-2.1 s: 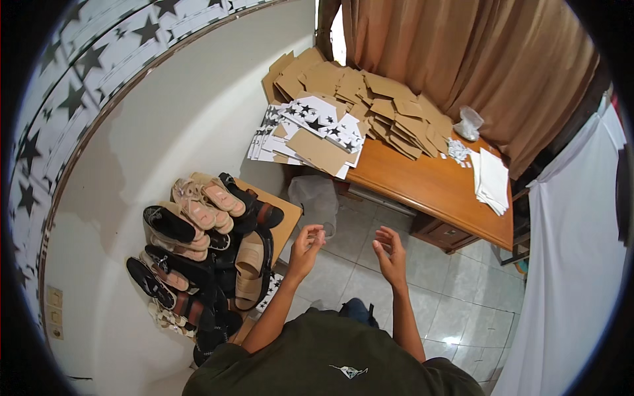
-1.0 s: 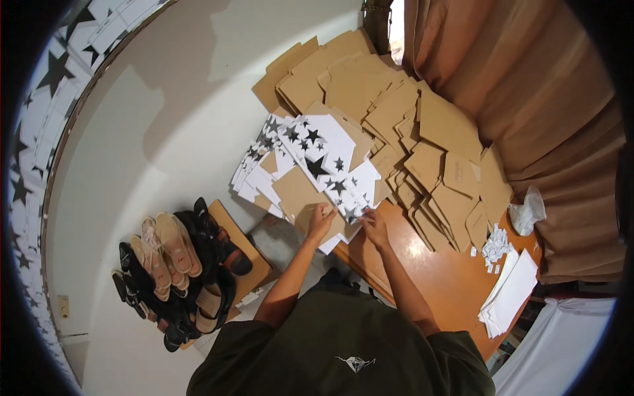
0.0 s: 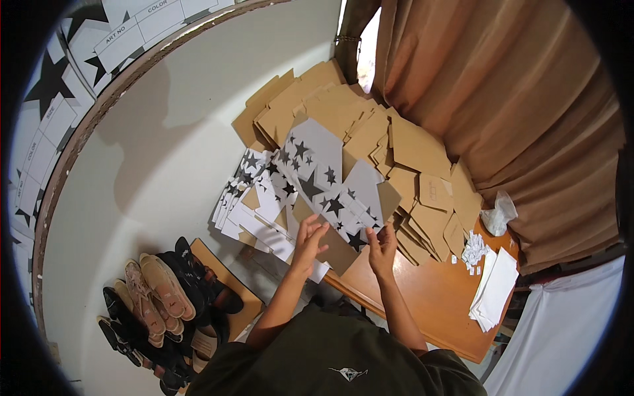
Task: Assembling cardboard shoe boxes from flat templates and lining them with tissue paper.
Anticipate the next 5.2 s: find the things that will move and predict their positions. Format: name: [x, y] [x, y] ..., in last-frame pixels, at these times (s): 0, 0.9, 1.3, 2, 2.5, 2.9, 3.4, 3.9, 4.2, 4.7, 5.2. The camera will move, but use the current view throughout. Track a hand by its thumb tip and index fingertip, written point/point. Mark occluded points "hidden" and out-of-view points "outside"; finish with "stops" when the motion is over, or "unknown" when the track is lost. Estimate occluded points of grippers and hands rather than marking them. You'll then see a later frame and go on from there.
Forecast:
white star-patterned cardboard shoe box: [329, 193] [426, 314] [472, 342] [499, 312] [499, 297] [497, 293] [490, 291] [492, 292] [492, 290] [491, 288] [479, 290]
left hand: [327, 226]/[318, 218] [414, 305]/[425, 290] [450, 345]/[454, 305] [486, 320]/[478, 290] [473, 292]/[474, 281] [481, 295]/[482, 284] [487, 299]/[491, 281] [488, 303]/[494, 287] [489, 300]/[494, 283] [482, 293]/[489, 274] [453, 305]/[460, 286]
right hand: [370, 228]/[374, 228] [417, 360]/[425, 356] [445, 383]/[450, 351] [475, 340]/[486, 324] [489, 322]/[495, 310] [491, 310]/[476, 298] [475, 305]/[462, 295] [473, 305]/[465, 288] [476, 305]/[468, 285] [477, 300]/[467, 291] [485, 293]/[470, 286]

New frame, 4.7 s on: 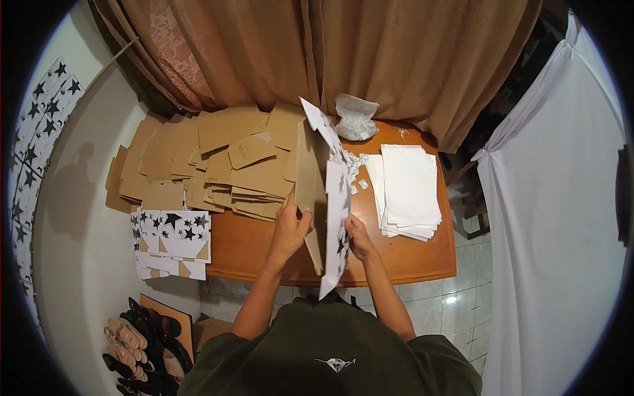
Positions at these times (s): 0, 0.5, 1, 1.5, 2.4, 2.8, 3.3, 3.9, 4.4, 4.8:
white star-patterned cardboard shoe box: [324, 198] [323, 208] [319, 215] [321, 223] [313, 214] [321, 209] [323, 206] [323, 205] [323, 207] [320, 212]
left hand: [305, 211]/[302, 187] [292, 240]/[289, 217] [279, 221]/[283, 208] [298, 220]/[281, 197] [306, 204]/[277, 176] [322, 223]/[288, 181] [327, 229]/[299, 184] [325, 261]/[302, 196] [325, 252]/[308, 203] [321, 226]/[303, 192]
right hand: [345, 218]/[334, 214] [362, 203]/[346, 206] [354, 207]/[338, 209] [349, 217]/[344, 201] [328, 227]/[334, 187] [324, 209]/[350, 170] [323, 200]/[358, 161] [326, 195]/[358, 157] [327, 195]/[357, 160] [319, 205]/[347, 167]

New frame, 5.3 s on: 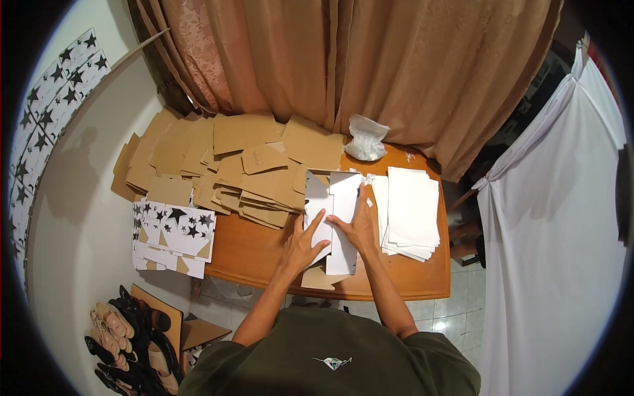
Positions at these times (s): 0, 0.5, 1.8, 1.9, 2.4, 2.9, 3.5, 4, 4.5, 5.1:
white star-patterned cardboard shoe box: [331, 225] [332, 229] [320, 227] [321, 225] [325, 232] [327, 241] [323, 246] stops
left hand: [329, 242]/[323, 210] [316, 229]/[295, 206] [291, 213]/[263, 207] [290, 213]/[264, 207] [296, 244]/[278, 227] [294, 232]/[278, 214] [301, 258]/[290, 240] [320, 249]/[316, 231] [331, 246]/[326, 235] [332, 243]/[326, 234]
right hand: [327, 218]/[365, 185] [329, 223]/[358, 194] [357, 259]/[370, 227] [348, 253]/[367, 221] [345, 246]/[362, 215] [350, 232]/[362, 219] [342, 257]/[353, 237] [341, 271]/[347, 247] stops

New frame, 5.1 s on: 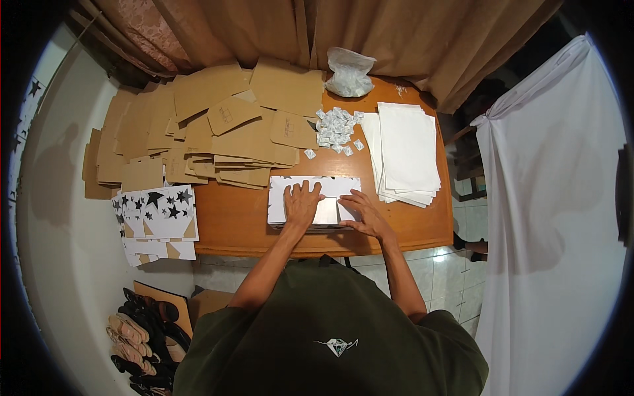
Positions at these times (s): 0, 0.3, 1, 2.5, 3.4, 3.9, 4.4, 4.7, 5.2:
left hand: [323, 196]/[316, 187] [323, 196]/[316, 186] [323, 195]/[316, 186] [297, 223]/[287, 203] [298, 220]/[286, 207] [299, 223]/[279, 202] [299, 224]/[285, 204] stops
right hand: [341, 226]/[341, 201] [341, 226]/[340, 202] [340, 226]/[340, 205] [299, 208]/[295, 186] [300, 205]/[295, 193] stops

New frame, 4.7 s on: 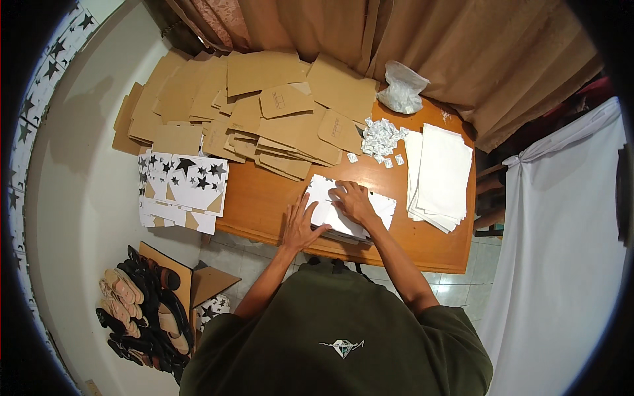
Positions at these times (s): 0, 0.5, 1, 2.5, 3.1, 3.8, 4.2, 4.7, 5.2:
white star-patterned cardboard shoe box: [349, 208] [350, 208] [348, 208] [379, 155] [351, 191] [348, 201] [348, 203] [345, 205] [354, 194]
left hand: [327, 223]/[318, 202] [324, 221]/[319, 201] [326, 223]/[323, 204] [325, 192]/[304, 158] [314, 215]/[300, 196] [340, 232]/[336, 232] [336, 236]/[327, 239] [329, 240]/[321, 239] [311, 201]/[304, 192]
right hand: [336, 204]/[332, 193] [335, 204]/[333, 193] [336, 201]/[332, 191] [419, 201]/[441, 179] [379, 227]/[392, 216] [399, 183]/[391, 181] [392, 189]/[384, 195] [374, 160]/[367, 155] [394, 203]/[404, 183]

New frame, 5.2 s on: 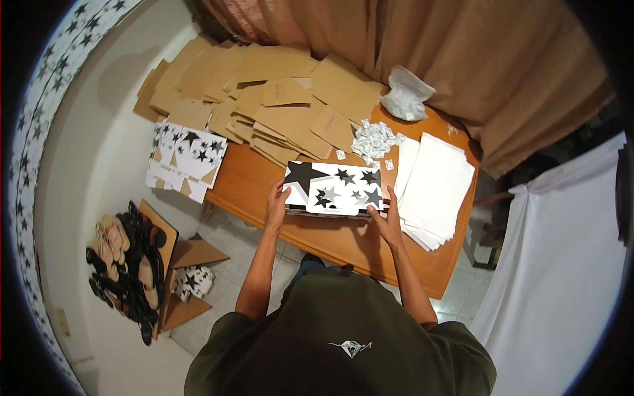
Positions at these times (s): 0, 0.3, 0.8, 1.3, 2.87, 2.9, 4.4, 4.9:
white star-patterned cardboard shoe box: [333, 189] [326, 193] [325, 190] [330, 181] [327, 179] stops
left hand: [290, 188]/[287, 179] [281, 186]/[287, 179] [282, 186]/[294, 173] [301, 147]/[297, 150] [286, 175]/[287, 164] [285, 174]/[284, 163] [334, 188]/[334, 178] [417, 217]/[417, 208]
right hand: [371, 206]/[388, 189] [357, 218]/[375, 199] [371, 215]/[373, 198] [383, 162]/[385, 164] [364, 198]/[372, 199] [366, 199]/[375, 198] [402, 233]/[415, 228] [435, 231]/[443, 226]

